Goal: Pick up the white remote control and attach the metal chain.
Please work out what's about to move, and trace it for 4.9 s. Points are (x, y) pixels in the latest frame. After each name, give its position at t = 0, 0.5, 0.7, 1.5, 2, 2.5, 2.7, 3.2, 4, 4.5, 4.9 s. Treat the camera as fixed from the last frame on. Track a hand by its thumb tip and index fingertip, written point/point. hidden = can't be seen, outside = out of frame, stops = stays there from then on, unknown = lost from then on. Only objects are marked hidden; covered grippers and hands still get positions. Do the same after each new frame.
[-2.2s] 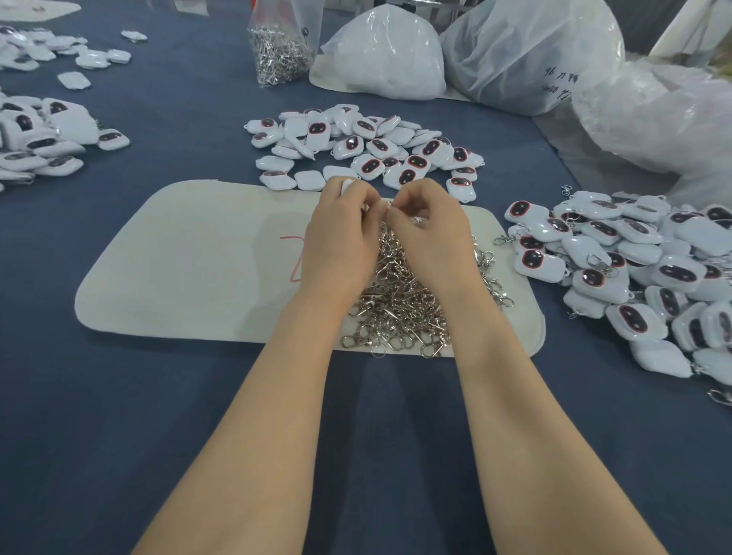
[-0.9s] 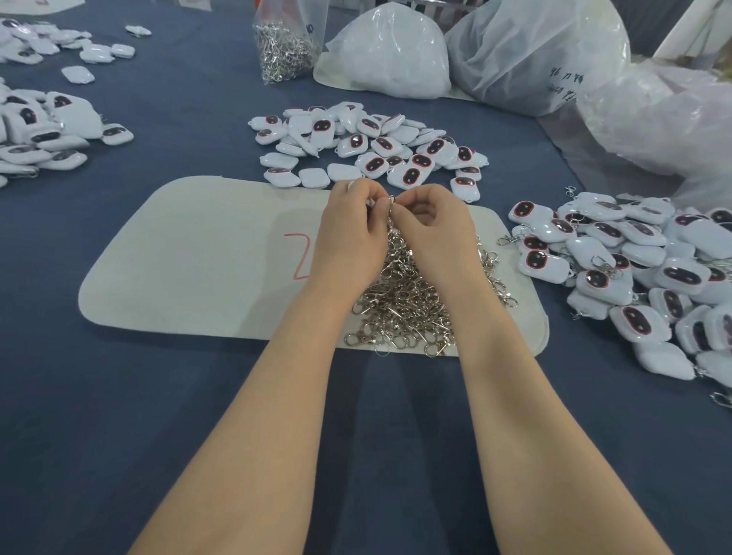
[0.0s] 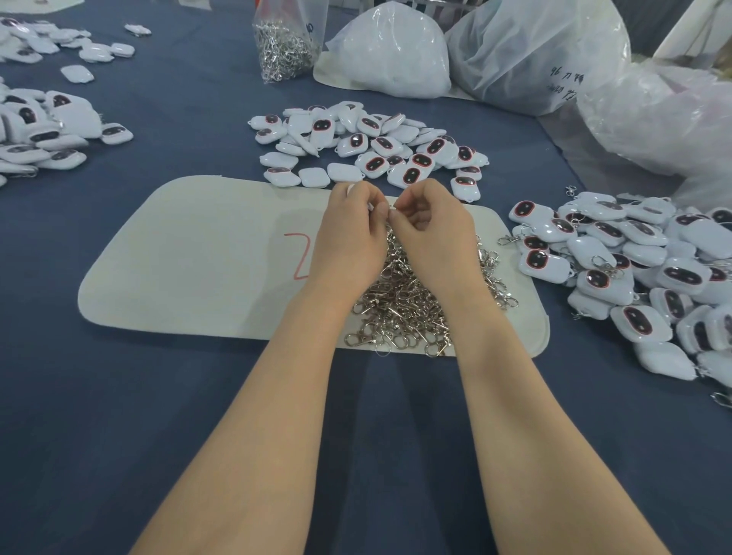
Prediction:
white remote control with dark oval button panel: (357, 193) (357, 193) (357, 193) (358, 195) (361, 206) (375, 216) (373, 213) (373, 211) (373, 214) stops
metal keychain clasp with ring: (390, 205) (395, 202) (393, 202) (391, 204) (386, 209) (402, 214) (401, 214) (397, 214) (397, 216) stops
left hand: (375, 199)/(380, 201) (384, 202)/(387, 203) (384, 202)/(387, 204) (378, 200)/(383, 202) (370, 202)/(377, 206) (392, 200)/(382, 197) (393, 205)/(393, 198) (389, 208)/(381, 197) (385, 212)/(379, 200) (387, 216)/(379, 201) (379, 212)/(373, 198)
right hand: (393, 212)/(395, 206) (396, 206)/(402, 201) (396, 207)/(400, 201) (397, 207)/(398, 203) (392, 213)/(391, 211) (409, 214)/(407, 212) (409, 214)/(407, 213) (404, 214)/(402, 216) (404, 214)/(404, 213) (403, 217)/(402, 215) (398, 219)/(394, 219)

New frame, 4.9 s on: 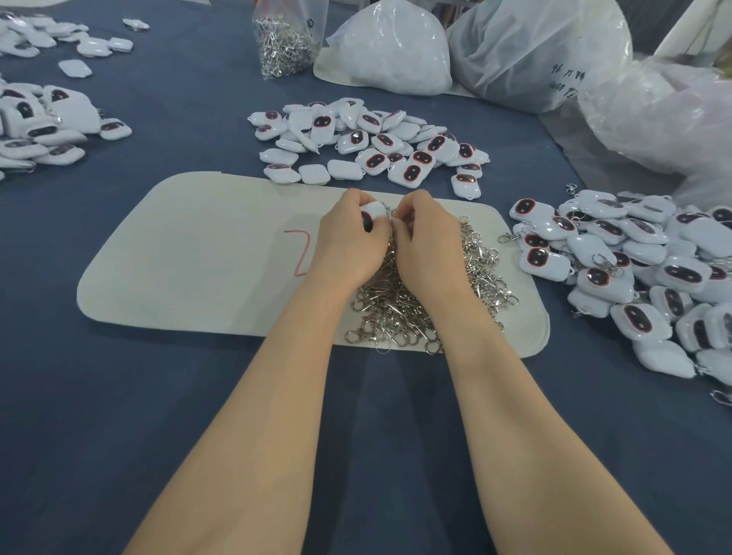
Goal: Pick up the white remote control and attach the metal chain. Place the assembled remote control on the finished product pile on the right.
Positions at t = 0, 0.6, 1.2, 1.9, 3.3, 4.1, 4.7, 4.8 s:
white remote control with dark oval button panel: (372, 214) (373, 214) (377, 206) (364, 206) (360, 206) (374, 205) (433, 165) (544, 157)
metal keychain clasp with ring: (392, 212) (393, 194) (392, 214) (385, 190) (381, 190) (397, 213) (489, 201) (505, 199)
left hand: (379, 209)/(374, 195) (374, 204)/(375, 207) (376, 201)/(383, 185) (374, 196)/(383, 206) (369, 199)/(376, 206) (382, 198)/(376, 191) (374, 177)/(380, 175) (367, 180)/(374, 178)
right hand: (399, 216)/(395, 216) (396, 195)/(391, 193) (395, 210)/(397, 220) (389, 194)/(385, 190) (384, 198)/(379, 191) (392, 214)/(390, 220) (455, 176)/(448, 186) (529, 169)/(508, 172)

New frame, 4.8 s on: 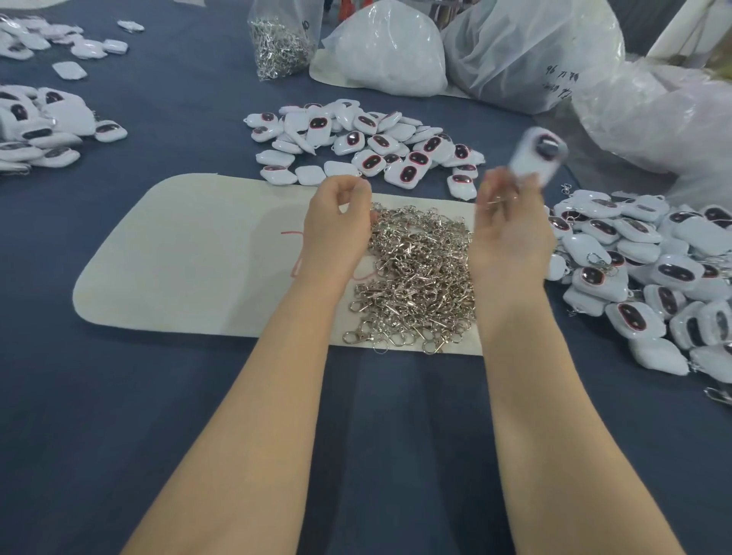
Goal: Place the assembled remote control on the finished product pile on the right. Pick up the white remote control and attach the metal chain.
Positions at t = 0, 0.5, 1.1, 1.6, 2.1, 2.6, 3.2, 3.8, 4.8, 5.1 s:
white remote control with dark oval button panel: (538, 157) (599, 237) stops
white remote control with dark oval button panel: (404, 174) (404, 174) (400, 168) (395, 165) (385, 183) (385, 199) (316, 185) (339, 197) (361, 210) (358, 207)
metal keychain clasp with ring: hidden hidden hidden hidden hidden hidden (385, 225) (404, 189) (396, 191) (390, 197)
left hand: (363, 180)/(370, 178) (352, 191)/(358, 187) (347, 197)/(354, 193) (347, 198)/(354, 193) (374, 195)/(368, 181) (366, 198)/(366, 178) (312, 188)/(318, 186) (348, 193)/(340, 192) (389, 205)/(396, 207) (391, 210)/(386, 207)
right hand: (523, 169)/(503, 172) (420, 191)/(421, 169) (393, 173)/(399, 186) (389, 165)/(376, 175) (391, 200)/(387, 184) (391, 201)/(381, 204) (369, 228)/(376, 215) (405, 191)/(406, 185) (398, 191)/(404, 183) (400, 206)/(400, 192)

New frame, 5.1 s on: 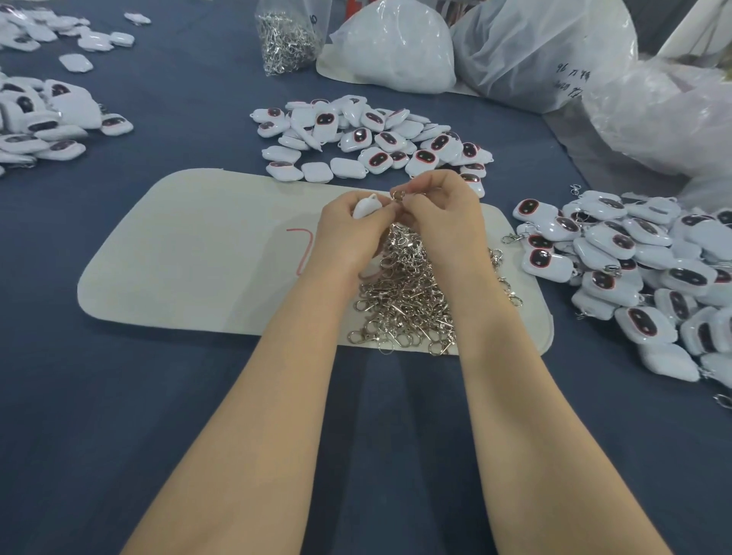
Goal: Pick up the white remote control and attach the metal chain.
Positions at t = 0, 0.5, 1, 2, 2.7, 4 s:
left hand: (399, 209)/(394, 206) (389, 204)/(381, 198) (383, 214)/(387, 209) (382, 192)/(386, 196) (373, 193)/(381, 187) (380, 195)/(384, 198)
right hand: (408, 205)/(409, 190) (397, 204)/(392, 188) (398, 206)/(392, 186) (394, 203)/(394, 192) (395, 201)/(385, 193) (395, 200)/(399, 196)

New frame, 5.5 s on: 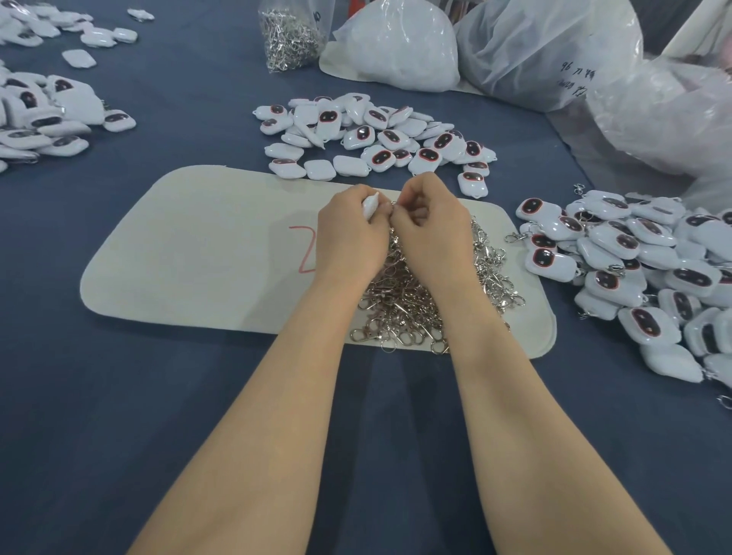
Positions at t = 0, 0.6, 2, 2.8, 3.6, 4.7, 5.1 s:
white remote control with dark oval button panel: (371, 205) (382, 205) (374, 203) (385, 202) (369, 184) (363, 203) (364, 203)
metal keychain clasp with ring: (392, 205) (407, 206) (398, 201) (405, 193) (397, 196) (385, 198) (385, 200)
left hand: (380, 201)/(384, 205) (396, 201)/(388, 204) (381, 194)/(379, 196) (384, 191)/(385, 197) (378, 173)/(373, 164) (372, 193)/(376, 197) (372, 192)/(375, 196)
right hand: (396, 210)/(399, 204) (418, 207)/(418, 201) (401, 203)/(398, 196) (405, 177)/(402, 185) (391, 196)/(396, 212) (388, 197)/(392, 191) (389, 200)/(393, 197)

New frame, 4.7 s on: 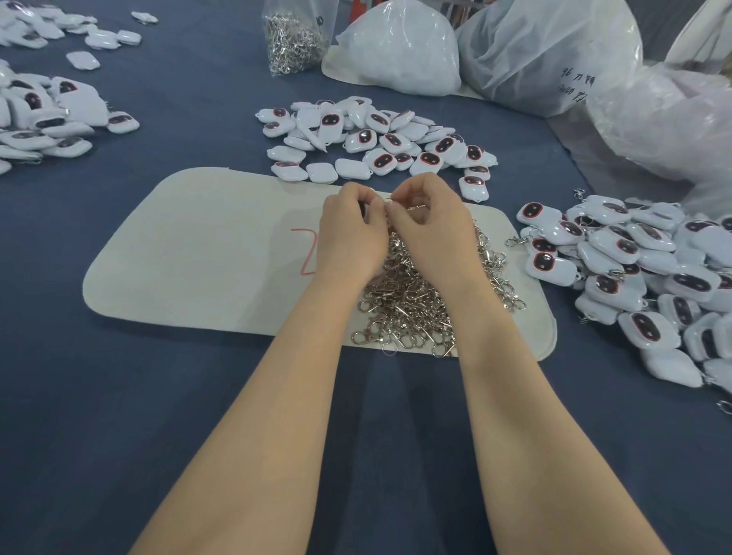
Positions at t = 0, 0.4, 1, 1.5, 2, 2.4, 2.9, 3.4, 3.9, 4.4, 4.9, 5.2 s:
white remote control with dark oval button panel: (365, 206) (365, 206) (364, 206) (364, 207) (364, 204) (365, 209) (382, 204) (375, 204) stops
metal keychain clasp with ring: (387, 201) (387, 203) (389, 203) (387, 204) (387, 202) (386, 205) (408, 206) (402, 206) (400, 206) (395, 207) stops
left hand: (374, 196)/(378, 200) (374, 195)/(377, 199) (380, 200)/(382, 202) (376, 200)/(380, 203) (372, 198)/(375, 201) (375, 202)/(379, 205) (387, 206)/(379, 183) (381, 206)/(372, 187) (379, 200)/(371, 183) (373, 202)/(368, 181) stops
right hand: (389, 200)/(393, 195) (391, 203)/(395, 200) (395, 202)/(397, 201) (392, 204)/(395, 200) (390, 205)/(391, 201) (393, 213)/(391, 207) (417, 209)/(412, 202) (410, 206)/(408, 203) (408, 207)/(406, 203) (403, 209)/(401, 207) (405, 210)/(403, 206) (402, 212)/(398, 210)

